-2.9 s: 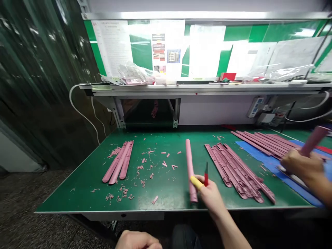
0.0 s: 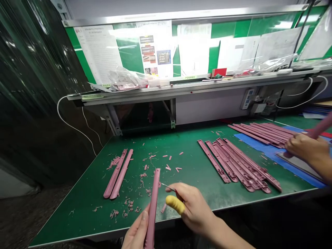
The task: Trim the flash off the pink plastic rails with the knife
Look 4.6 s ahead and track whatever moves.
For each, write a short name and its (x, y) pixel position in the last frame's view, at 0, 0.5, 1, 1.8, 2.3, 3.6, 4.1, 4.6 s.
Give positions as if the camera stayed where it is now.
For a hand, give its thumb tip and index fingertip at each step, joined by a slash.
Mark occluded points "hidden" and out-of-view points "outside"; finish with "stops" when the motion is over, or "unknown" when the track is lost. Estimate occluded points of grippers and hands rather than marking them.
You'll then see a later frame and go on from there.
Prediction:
red-handled trimming knife: (173, 191) (162, 194) (166, 224) (184, 157) (170, 179) (172, 186) (171, 188) (170, 190)
pink plastic rail: hidden hidden (142, 210) (152, 211) (159, 212) hidden hidden (149, 209)
right hand: (168, 202)/(166, 196) (156, 210)/(170, 207) (163, 231)/(160, 215) (185, 163)/(180, 158) (159, 198)/(168, 186) (165, 189)/(174, 205) (166, 194)/(169, 207) (173, 199)/(166, 193)

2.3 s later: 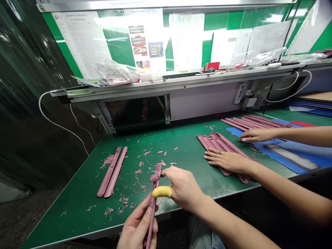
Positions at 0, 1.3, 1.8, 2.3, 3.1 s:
red-handled trimming knife: (164, 174) (166, 181) (165, 183) (164, 184) (164, 239)
pink plastic rail: (154, 206) hidden hidden (144, 205) (92, 232)
right hand: (154, 193)/(163, 181) (158, 184)/(167, 199) (159, 189)/(163, 202) (167, 193)/(160, 187) (153, 243)/(148, 246)

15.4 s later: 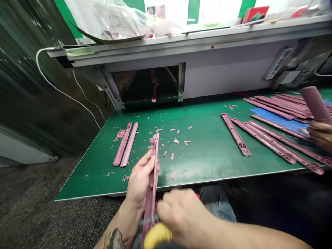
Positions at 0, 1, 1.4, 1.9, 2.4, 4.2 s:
red-handled trimming knife: (161, 217) (159, 181) (159, 214) (159, 201) (183, 202) (172, 187)
pink plastic rail: (152, 183) (150, 179) (103, 173) (81, 192) (124, 173) (109, 195)
left hand: (155, 156)/(154, 148) (148, 168)/(152, 163) (95, 164)/(102, 148) (74, 212)/(79, 162) (126, 172)/(131, 152) (142, 195)/(153, 176)
right hand: (149, 226)/(164, 221) (160, 181)/(168, 187) (165, 218)/(158, 217) (166, 202)/(163, 204) (161, 212)/(167, 209) (171, 199)/(173, 187)

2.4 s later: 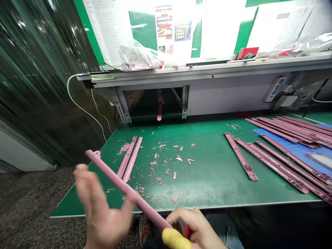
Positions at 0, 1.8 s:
red-handled trimming knife: (186, 231) (174, 211)
pink plastic rail: (130, 193) (112, 216)
left hand: (134, 193)/(140, 173) (144, 218)/(156, 198)
right hand: (162, 241)/(168, 238) (174, 226)/(175, 212)

